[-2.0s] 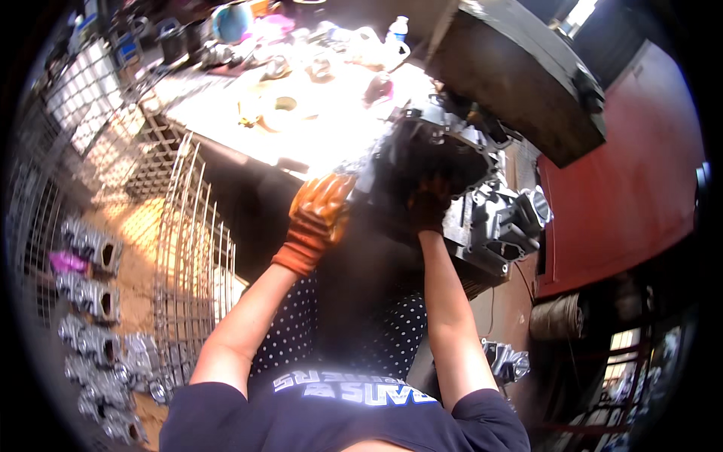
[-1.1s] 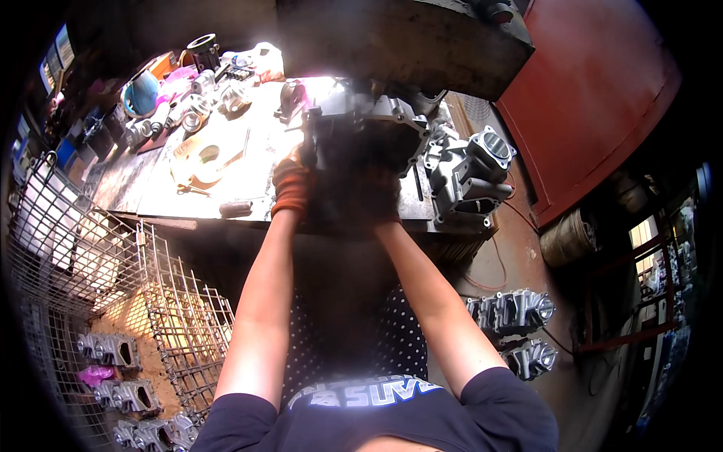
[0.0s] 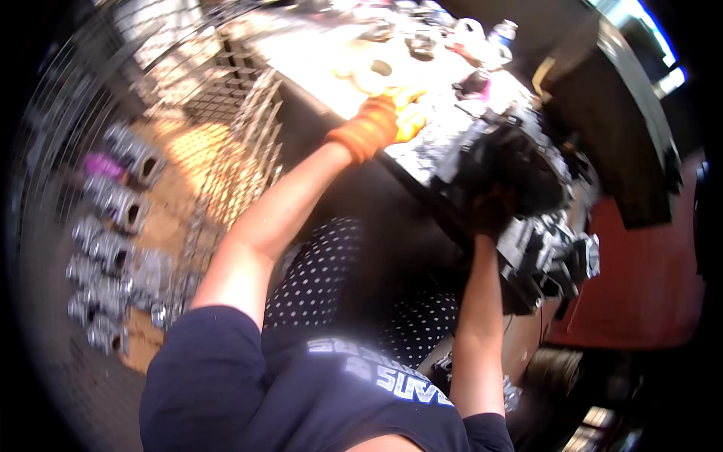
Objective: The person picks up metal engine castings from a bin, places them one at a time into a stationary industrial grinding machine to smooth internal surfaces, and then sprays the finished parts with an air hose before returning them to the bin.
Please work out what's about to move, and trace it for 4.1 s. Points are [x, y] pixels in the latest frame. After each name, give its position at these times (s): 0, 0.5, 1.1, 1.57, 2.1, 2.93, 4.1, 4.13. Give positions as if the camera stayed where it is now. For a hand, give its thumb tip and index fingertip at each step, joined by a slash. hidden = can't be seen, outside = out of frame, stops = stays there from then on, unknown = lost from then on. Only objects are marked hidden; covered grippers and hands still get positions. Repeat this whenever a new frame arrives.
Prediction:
silver metal engine casting: [508, 167] [531, 181] [531, 183] [536, 186] [530, 182] [531, 186] [521, 178] [528, 182]
silver metal engine casting: [172, 307] [172, 307] [158, 303] [172, 214] [119, 208] stops
silver metal engine casting: [149, 278] [149, 278] [149, 278] [149, 278] [144, 291] [176, 272] stops
silver metal engine casting: [112, 252] [112, 252] [112, 252] [112, 252] [112, 252] [112, 252] [112, 252] [49, 236]
left hand: [418, 116]/[424, 88] [120, 274]/[109, 264] [159, 300]/[158, 289] [188, 201]/[185, 206] [129, 295]/[120, 304] [166, 209]/[153, 195] [115, 259]/[104, 251] [118, 257]/[106, 246]
right hand: [481, 196]/[495, 188] [497, 209]/[511, 196] [499, 211]/[513, 199] [503, 207]/[515, 194] [504, 210]/[519, 198] [503, 209]/[518, 198] [491, 210]/[505, 198] [503, 214]/[517, 203]

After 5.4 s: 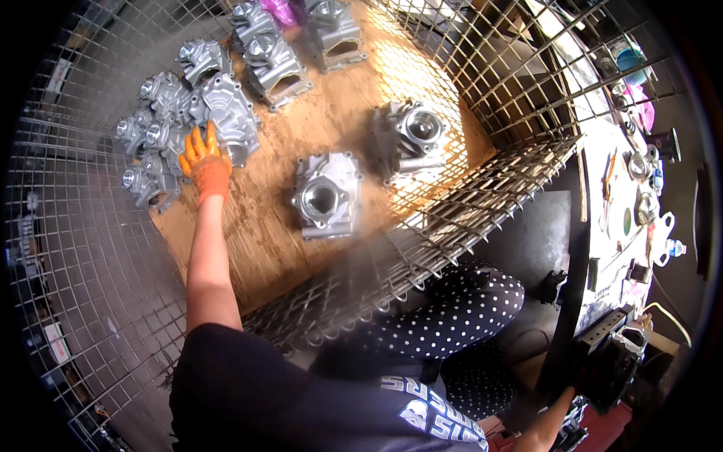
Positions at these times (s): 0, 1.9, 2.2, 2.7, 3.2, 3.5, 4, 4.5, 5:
silver metal engine casting: [611, 364] [611, 353] [608, 346] [609, 340] [604, 331] hidden hidden hidden hidden
left hand: [227, 153]/[216, 127] [586, 352]/[603, 343] [583, 344]/[602, 338] [579, 346]/[597, 344] [583, 337]/[595, 331] unknown
right hand: [585, 364]/[594, 364] [593, 352]/[594, 354] [564, 365]/[572, 367] [517, 386]/[522, 385] [513, 396]/[520, 392] [498, 414]/[502, 410] [485, 429]/[488, 426] [483, 432]/[482, 432] [490, 431]/[486, 428]

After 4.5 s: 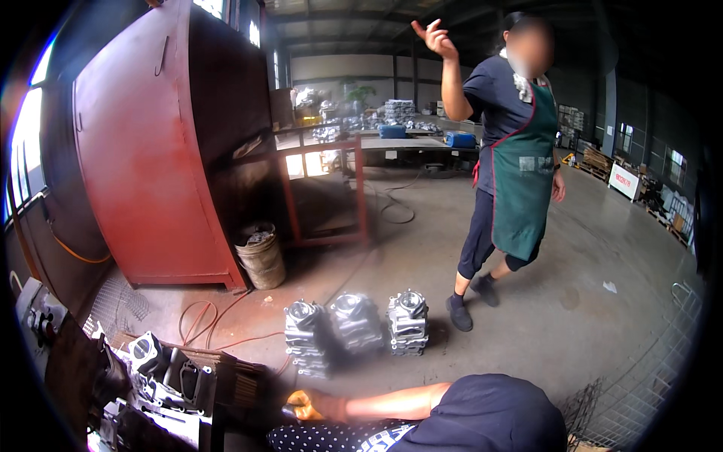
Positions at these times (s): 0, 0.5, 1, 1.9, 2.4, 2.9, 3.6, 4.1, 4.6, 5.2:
silver metal engine casting: hidden hidden [129, 448] [128, 448] [129, 444] [130, 445] [136, 449] [223, 430] [346, 359] [341, 410]
right hand: [289, 414]/[288, 411] [283, 424]/[288, 423] [197, 421]/[182, 405] [147, 412]/[145, 406] [141, 406]/[142, 401] [145, 408]/[142, 401] [148, 400]/[146, 403] [219, 355]/[201, 346] [358, 307]/[342, 309] [353, 397]/[346, 391]

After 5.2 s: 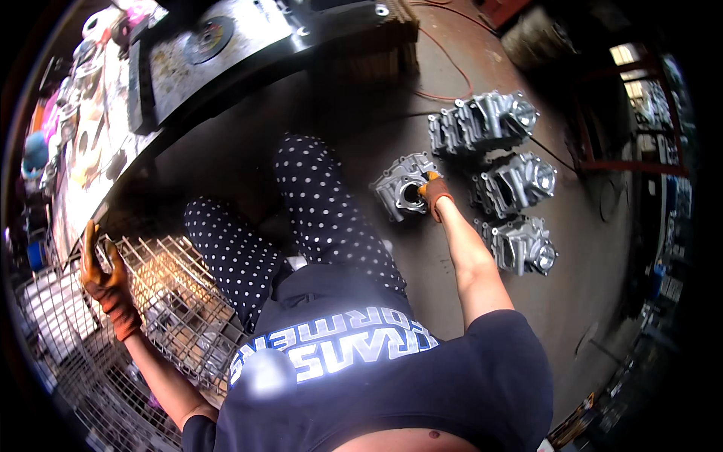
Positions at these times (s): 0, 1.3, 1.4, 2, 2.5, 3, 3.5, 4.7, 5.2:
silver metal engine casting: [407, 188] hidden hidden hidden [394, 174] stops
silver metal engine casting: [167, 311] [167, 321] [165, 320] [105, 417] [66, 301] [123, 69] [150, 23] [158, 22] [152, 22]
left hand: [106, 247]/[93, 226] [163, 306]/[147, 314] [162, 308]/[146, 313] [94, 409]/[76, 410] unknown
right hand: [423, 189]/[426, 177] [488, 167]/[481, 164] [480, 168]/[473, 165] [138, 273]/[118, 265] [98, 198]/[84, 181] [183, 72]/[191, 38] outside unknown

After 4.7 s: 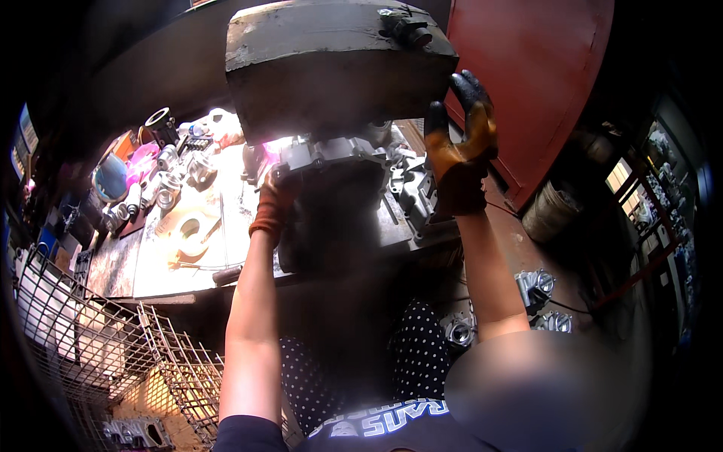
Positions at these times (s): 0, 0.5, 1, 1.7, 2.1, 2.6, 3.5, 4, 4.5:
left hand: [298, 179]/[293, 170] [291, 201]/[278, 180] [298, 245]/[275, 225] [346, 214]/[336, 190] [339, 215]/[335, 193] [334, 214]/[334, 193] [343, 216]/[337, 190] [340, 216]/[333, 194] [338, 216]/[333, 195]
right hand: [441, 106]/[458, 87] [439, 55]/[441, 36] [370, 215]/[383, 199] [373, 209]/[381, 196] [368, 212]/[379, 199] [387, 279]/[388, 268] [378, 288]/[386, 276] [381, 283]/[384, 276] [379, 290]/[387, 279]

